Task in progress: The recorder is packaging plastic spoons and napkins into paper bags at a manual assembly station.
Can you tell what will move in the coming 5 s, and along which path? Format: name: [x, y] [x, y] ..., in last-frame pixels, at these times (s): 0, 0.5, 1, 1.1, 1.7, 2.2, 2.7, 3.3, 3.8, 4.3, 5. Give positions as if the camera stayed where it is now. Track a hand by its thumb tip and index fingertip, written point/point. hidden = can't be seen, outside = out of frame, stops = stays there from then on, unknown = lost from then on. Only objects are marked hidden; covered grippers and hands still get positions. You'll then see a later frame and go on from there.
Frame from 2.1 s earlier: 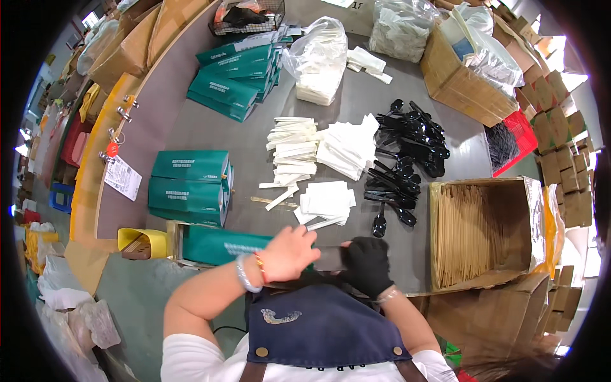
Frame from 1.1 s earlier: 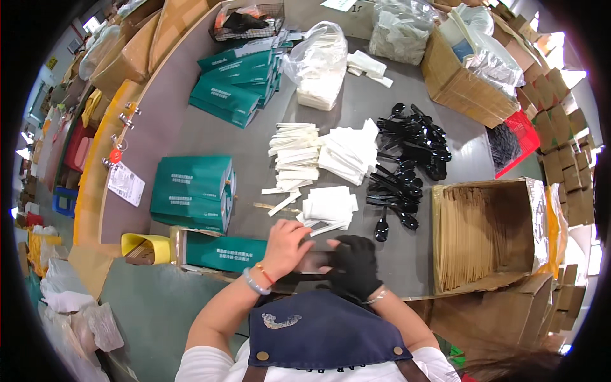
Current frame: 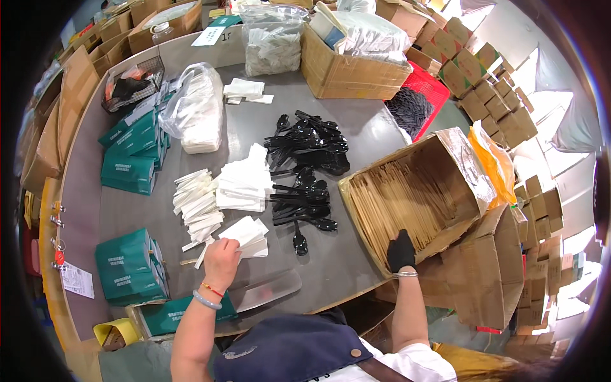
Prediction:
clear plastic loading guide: [265, 291] [265, 291] [265, 291] [265, 291] [265, 291] [265, 291] [265, 291] [283, 282] [274, 286] [259, 291] [263, 289]
green paper bag: [186, 312] [186, 312] [186, 312] [186, 312] [186, 312] [188, 312] [206, 308] [175, 300] [123, 252] stops
wooden chopsticks: hidden [295, 206] [265, 218] [254, 229] [327, 257] [273, 291] [274, 294] hidden hidden hidden hidden
white folded napkin: [241, 234] [261, 292] [262, 291] [257, 295] [251, 299] [251, 299] hidden hidden hidden hidden hidden
left hand: [238, 254]/[236, 246] [249, 299]/[248, 292] [248, 307]/[249, 299] [245, 315]/[246, 304] [251, 318]/[248, 299] [241, 319]/[228, 291] [258, 314]/[253, 284] [219, 301]/[225, 291] [239, 299]/[203, 277] [220, 272]/[203, 257] [238, 257]/[235, 243]
right hand: [393, 238]/[395, 239] [318, 229]/[321, 221] [301, 222]/[299, 215] [295, 230]/[293, 223] [303, 270]/[303, 266] [308, 282]/[294, 274] [288, 291]/[282, 283] [291, 292]/[289, 266] [291, 298]/[287, 272] [292, 270]/[290, 252] [396, 232]/[399, 233]

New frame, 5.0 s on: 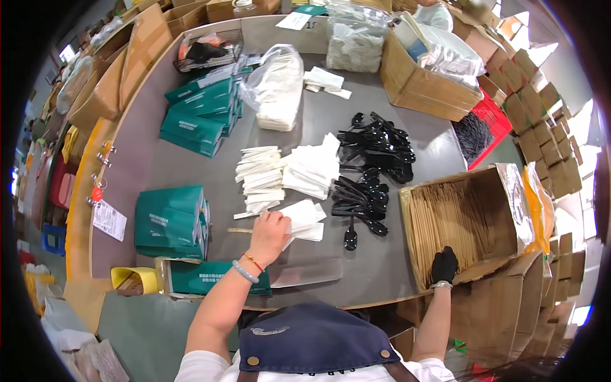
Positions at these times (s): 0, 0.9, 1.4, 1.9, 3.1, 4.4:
green paper bag: [220, 279] [220, 279] [220, 279] [220, 279] [230, 276] [170, 222]
wooden chopsticks: hidden [452, 210] [352, 177] [284, 271] hidden hidden
white folded napkin: [301, 220] [304, 231] [305, 273] [299, 278] hidden hidden
left hand: [289, 236]/[290, 223] [295, 241]/[293, 236] [291, 285]/[292, 276] [283, 298]/[287, 283] [278, 286]/[291, 275] [249, 229]/[246, 226]
right hand: [440, 253]/[442, 255] [441, 244]/[444, 240] [364, 199]/[369, 194] [314, 272]/[313, 265] [318, 289]/[319, 262] [389, 252]/[398, 239]

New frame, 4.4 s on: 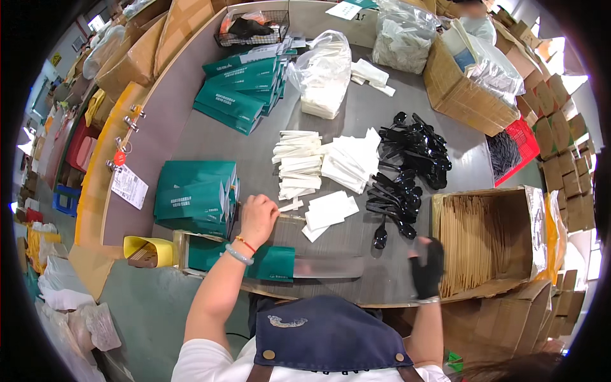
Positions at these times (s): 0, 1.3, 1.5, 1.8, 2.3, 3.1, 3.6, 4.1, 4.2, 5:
clear plastic loading guide: [328, 266] [328, 266] [328, 266] [328, 266] [328, 266] [328, 266] [349, 262] [347, 254] stops
green paper bag: [242, 260] [242, 260] [242, 260] [242, 260] [242, 260] [268, 260] [216, 226] hidden hidden hidden
stack of green paper bags: [197, 198] [197, 198] [197, 198] [197, 198] [197, 198] [197, 198] [197, 198] [210, 160] [219, 136] [226, 116]
wooden chopsticks: hidden [369, 195] [368, 200] [371, 204] [324, 253] hidden hidden hidden hidden hidden
black plastic spoon: hidden hidden hidden [386, 214] [330, 263] hidden hidden hidden hidden hidden
left hand: [276, 212]/[274, 209] [316, 268]/[318, 256] [312, 277]/[316, 264] [302, 287]/[311, 271] [295, 288]/[302, 268] [314, 276]/[325, 251] [257, 246]/[271, 232] [239, 190]/[229, 144] [247, 162]/[239, 118] [279, 238]/[274, 214]
right hand: [413, 256]/[424, 243] [391, 217]/[393, 208] [391, 217]/[393, 209] [396, 221]/[394, 211] [353, 270]/[350, 256] [328, 274]/[333, 263] [355, 279]/[370, 257] [352, 276]/[368, 259] [352, 280]/[368, 259] [357, 282]/[369, 258]

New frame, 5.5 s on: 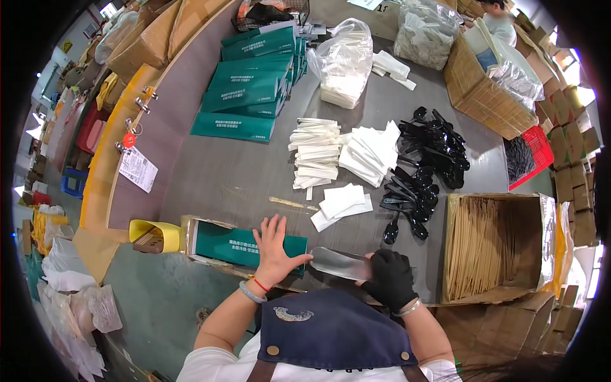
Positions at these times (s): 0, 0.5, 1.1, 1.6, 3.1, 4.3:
clear plastic loading guide: [348, 266] [340, 263] [340, 263] [340, 263] [340, 263] [362, 257]
green paper bag: [251, 247] [251, 247] [251, 247] [251, 247] [251, 247] [255, 224]
wooden chopsticks: hidden hidden hidden [474, 272] [330, 255] hidden
white folded napkin: hidden hidden [342, 199] [341, 200] [328, 266] hidden
left hand: [310, 258]/[283, 218] [312, 190]/[311, 180] [301, 196]/[299, 195] [330, 213]/[328, 200] [306, 281]/[313, 264] [298, 250]/[313, 242]
right hand: [359, 283]/[370, 257] [395, 253]/[405, 236] [465, 264]/[468, 264] [453, 266]/[452, 263] [359, 270]/[358, 257] [370, 274]/[385, 248]

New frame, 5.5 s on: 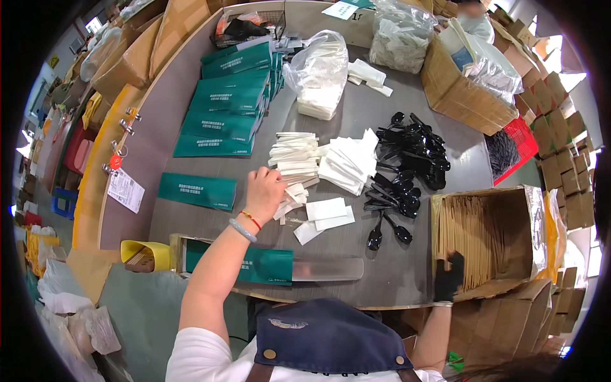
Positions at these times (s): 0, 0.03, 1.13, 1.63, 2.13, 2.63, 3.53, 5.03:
clear plastic loading guide: [327, 269] [327, 269] [327, 269] [327, 269] [327, 269] [327, 269] [355, 255] [335, 269]
green paper bag: [242, 263] [242, 263] [242, 263] [242, 263] [242, 263] [247, 262] [234, 222] [202, 200]
wooden chopsticks: hidden hidden [387, 194] [359, 184] [302, 262] [321, 273] hidden hidden
white folded napkin: [326, 208] [326, 208] [328, 269] [327, 268] [322, 273] [314, 264] hidden hidden
left hand: [282, 192]/[285, 188] [282, 191]/[284, 189] [313, 273]/[315, 267] [309, 279]/[314, 272] [303, 291]/[311, 277] [296, 285]/[299, 255] [271, 245]/[284, 235] [322, 223]/[319, 213]
right hand: [429, 257]/[439, 249] [441, 260]/[450, 254] [401, 218]/[405, 213] [390, 208]/[391, 204] [338, 269]/[340, 264] [347, 281]/[337, 267] [362, 278]/[378, 254] [449, 267]/[451, 266]

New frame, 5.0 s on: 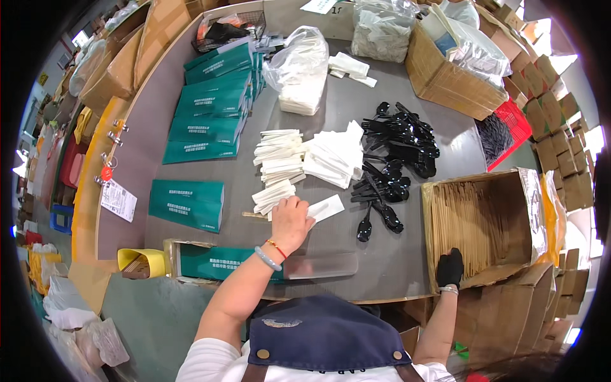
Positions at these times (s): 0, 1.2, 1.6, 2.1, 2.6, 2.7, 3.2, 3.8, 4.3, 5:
clear plastic loading guide: [321, 265] [321, 265] [321, 265] [321, 265] [321, 265] [321, 265] [321, 265] [334, 257] [301, 264] [319, 267]
green paper bag: [232, 263] [232, 263] [232, 263] [232, 263] [232, 264] [237, 265] [256, 264] [186, 191] stops
wooden chopsticks: hidden [368, 183] [374, 187] [301, 262] [319, 270] [312, 270] hidden hidden hidden hidden
black plastic spoon: hidden hidden [389, 218] [319, 259] [323, 260] [314, 261] hidden hidden hidden hidden
white folded napkin: [325, 208] [327, 243] [323, 264] [322, 270] [309, 271] [305, 270] hidden hidden hidden hidden
bunch of white napkins: [331, 159] [331, 159] [331, 159] [331, 159] [331, 159] [331, 159] [331, 159] [331, 159] [331, 159] [307, 206]
left hand: [312, 219]/[307, 210] [312, 251]/[312, 248] [306, 266]/[307, 264] [304, 283]/[308, 271] [283, 287]/[284, 256] [292, 286]/[294, 255] [304, 268]/[317, 252] [277, 260]/[262, 231] [286, 263]/[265, 231] [268, 207]/[269, 201]
right hand: [447, 256]/[449, 255] [385, 209]/[391, 207] [395, 210]/[398, 206] [338, 265]/[339, 258] [354, 273]/[346, 260] [338, 276]/[332, 263] [319, 275]/[326, 254] [353, 275]/[364, 248] [307, 280]/[311, 250] [323, 233]/[323, 200]

